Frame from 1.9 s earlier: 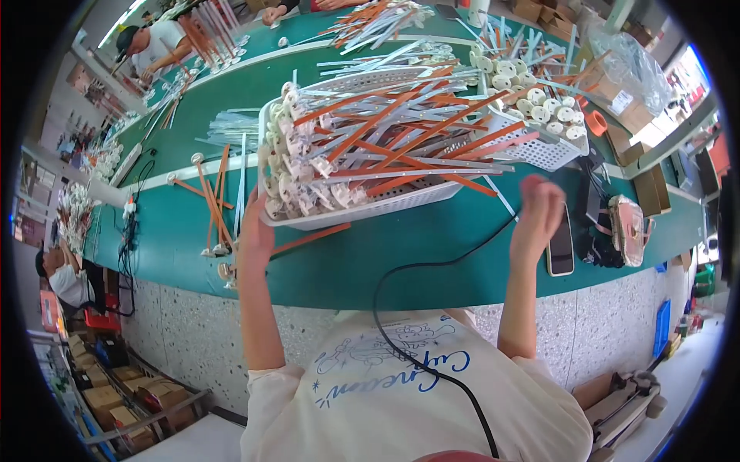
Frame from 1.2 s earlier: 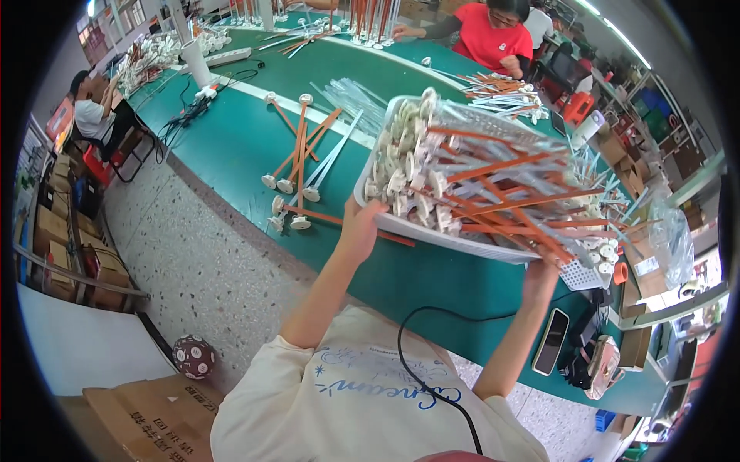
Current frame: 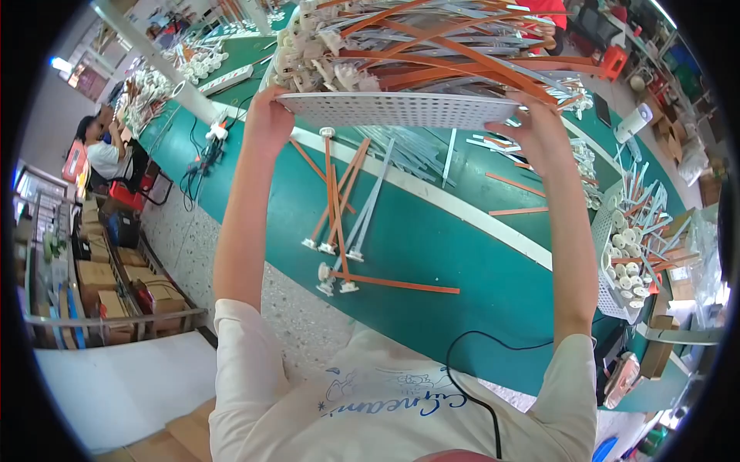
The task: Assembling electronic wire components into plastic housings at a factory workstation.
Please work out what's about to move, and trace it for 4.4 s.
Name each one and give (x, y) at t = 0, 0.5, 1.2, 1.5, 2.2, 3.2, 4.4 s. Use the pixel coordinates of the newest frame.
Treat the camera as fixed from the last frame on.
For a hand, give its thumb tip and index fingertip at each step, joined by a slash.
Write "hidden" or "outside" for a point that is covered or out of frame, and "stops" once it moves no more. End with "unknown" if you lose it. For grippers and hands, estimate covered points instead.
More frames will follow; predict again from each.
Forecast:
white basket full of capped strips: (405, 69) (324, 90) (252, 212) (249, 193) (248, 184) stops
bundle of orange and white capped strips: hidden hidden hidden hidden hidden (500, 283) (503, 257)
left hand: (281, 86)/(292, 73) (232, 132)/(236, 116) (188, 234)/(193, 224) (185, 200)/(190, 190) (335, 229)/(323, 211) (385, 209)/(392, 206) (406, 155)/(411, 150)
right hand: (514, 96)/(506, 87) (404, 148)/(401, 139) (302, 310)/(296, 292) (291, 288)/(283, 260) (425, 300)/(418, 287) (558, 289)/(556, 264) (498, 249)/(492, 257)

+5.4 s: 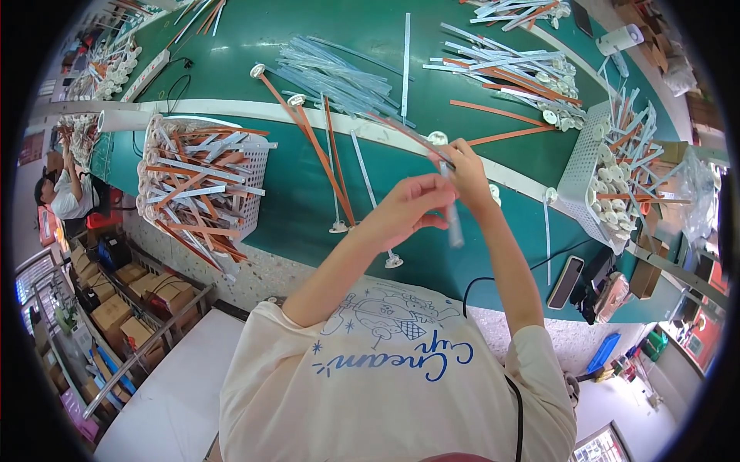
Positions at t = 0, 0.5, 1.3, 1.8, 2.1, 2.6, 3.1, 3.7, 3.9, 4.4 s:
bundle of orange and white capped strips: (451, 162) (514, 192) (447, 204) (458, 204) (479, 199) (431, 192) (487, 211) (443, 163) (437, 165) (445, 171)
white strip with white cap: hidden hidden (333, 161) (337, 174) (357, 140) (357, 140) (357, 140) (357, 140) (357, 140) hidden
left hand: (450, 200)/(451, 200) (371, 197)/(359, 197) (340, 164)/(331, 161) (343, 159)/(334, 166) (333, 164)/(332, 167) (408, 178)/(414, 179) (425, 148)/(412, 160) (401, 155)/(400, 153) (363, 155)/(352, 151) (398, 177)/(387, 165)
right hand: (438, 161)/(436, 150) (501, 181)/(484, 184) (430, 210)/(423, 221) (442, 209)/(431, 219) (458, 202)/(446, 210) (411, 220)/(409, 197) (474, 203)/(472, 212) (431, 176)/(445, 165) (428, 181)/(441, 171) (431, 181)/(435, 188)

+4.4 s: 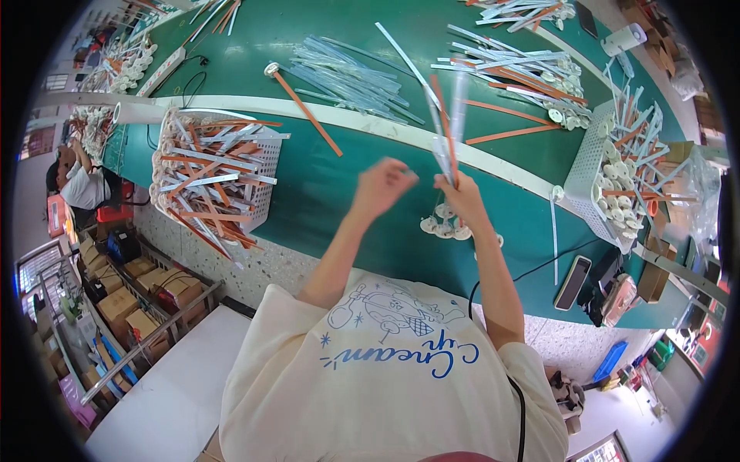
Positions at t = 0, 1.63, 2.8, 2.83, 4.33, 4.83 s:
bundle of orange and white capped strips: (451, 167) (430, 207) (349, 195) (347, 193) (412, 192) (346, 177)
bare white strip: (555, 240) (555, 240) (555, 240) (555, 240) (555, 240) (545, 207)
left hand: (404, 173)/(394, 162) (414, 244)/(419, 220) (364, 197)/(367, 204) (359, 193)/(361, 199) (425, 206)/(416, 199) (358, 183)/(339, 178)
right hand: (437, 177)/(441, 185) (416, 220)/(413, 227) (381, 230)/(380, 201) (385, 231)/(383, 203) (534, 216)/(541, 207) (537, 207)/(540, 203)

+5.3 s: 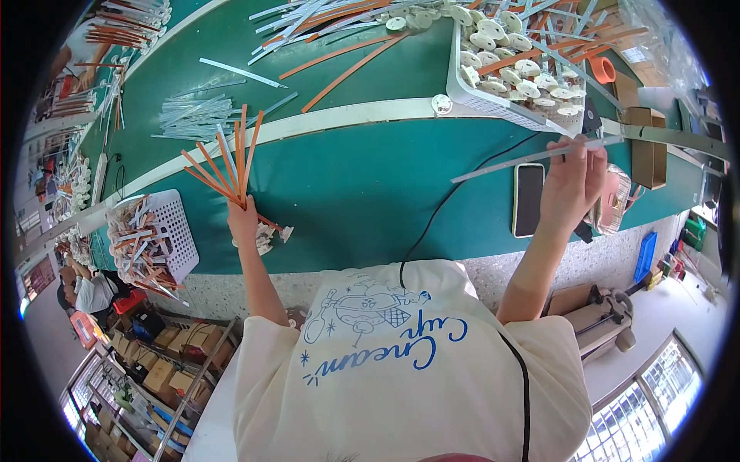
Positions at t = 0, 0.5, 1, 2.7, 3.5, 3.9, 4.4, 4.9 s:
second white basket of capped strips: (518, 69) (518, 69) (518, 69) (518, 69) (518, 69) (518, 69) (518, 54) (373, 155)
bundle of orange and white capped strips: (239, 194) (239, 192) (239, 193) (243, 201) (197, 216) (204, 231) stops
bare white strip: (534, 158) (464, 168) hidden hidden hidden hidden hidden hidden
left hand: (250, 196)/(236, 197) (248, 196)/(235, 199) (248, 198)/(233, 199) (251, 214)/(232, 202) (199, 227)/(193, 223) (280, 172)/(264, 159) (463, 84)/(442, 57) (256, 156)/(263, 127)
right hand: (569, 140)/(573, 132) (449, 121)/(449, 118) (434, 121)/(443, 112) (629, 149)/(636, 140) (545, 182)/(543, 170) (569, 150)/(571, 143) (570, 117)/(571, 94) (487, 192)/(475, 163)

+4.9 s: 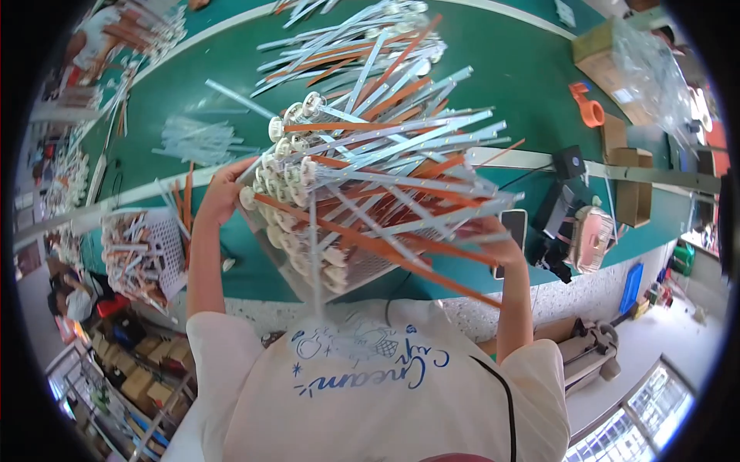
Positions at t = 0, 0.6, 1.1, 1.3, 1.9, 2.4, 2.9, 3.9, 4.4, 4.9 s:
second white basket of capped strips: (364, 196) (316, 216) stops
small bunch of capped strips: hidden hidden hidden hidden hidden hidden (178, 125) (362, 268) (376, 264) (316, 246)
left hand: (253, 187)/(262, 158) (288, 143)/(305, 111) (262, 131)/(275, 108) (260, 102)/(273, 87) (278, 122)/(305, 103) (260, 147)/(266, 139) (174, 119)/(178, 107) (268, 111)/(276, 79) (249, 110)/(259, 105) (261, 278)/(275, 247)
right hand: (470, 236)/(461, 207) (438, 291)/(433, 276) (451, 296)/(449, 282) (445, 309)/(444, 298) (379, 348)/(383, 339) (368, 307)/(370, 296) (333, 314)/(334, 295) (330, 294)/(312, 280) (339, 299)/(326, 287) (300, 269)/(305, 230)

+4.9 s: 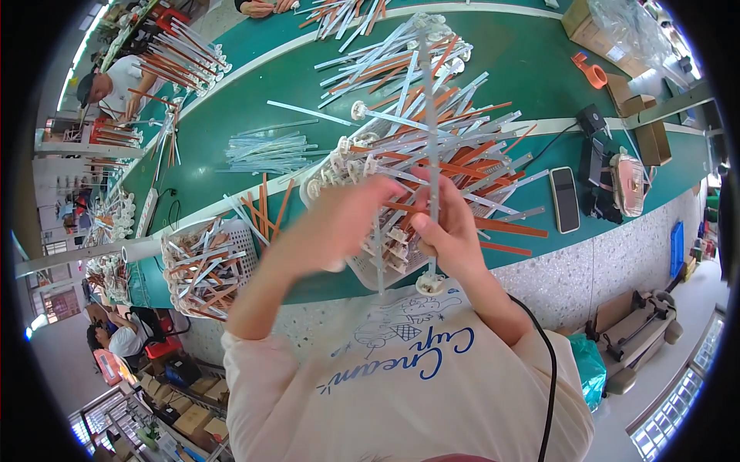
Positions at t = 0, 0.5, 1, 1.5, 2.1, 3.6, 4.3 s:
bundle of orange and white capped strips: (264, 214) (264, 214) (264, 214) (264, 214) (275, 240) (377, 253) (404, 241)
small bunch of capped strips: (432, 185) (549, 215) (514, 192) (504, 176) (494, 238) (431, 234) hidden
orange-backed white strip with cap: (399, 120) (395, 118) (304, 58) hidden hidden hidden hidden
left hand: (394, 211)/(396, 193) (387, 119)/(396, 112) (271, 105)/(283, 83) (317, 234)/(309, 216) (288, 237)/(274, 235) (386, 230)/(385, 220) (405, 237)/(391, 211)
right hand: (421, 208)/(420, 175) (536, 220)/(510, 243) (490, 222)/(479, 221) (502, 170)/(495, 185) (488, 258)/(483, 267) (430, 258)/(432, 244) (413, 235)/(408, 221)

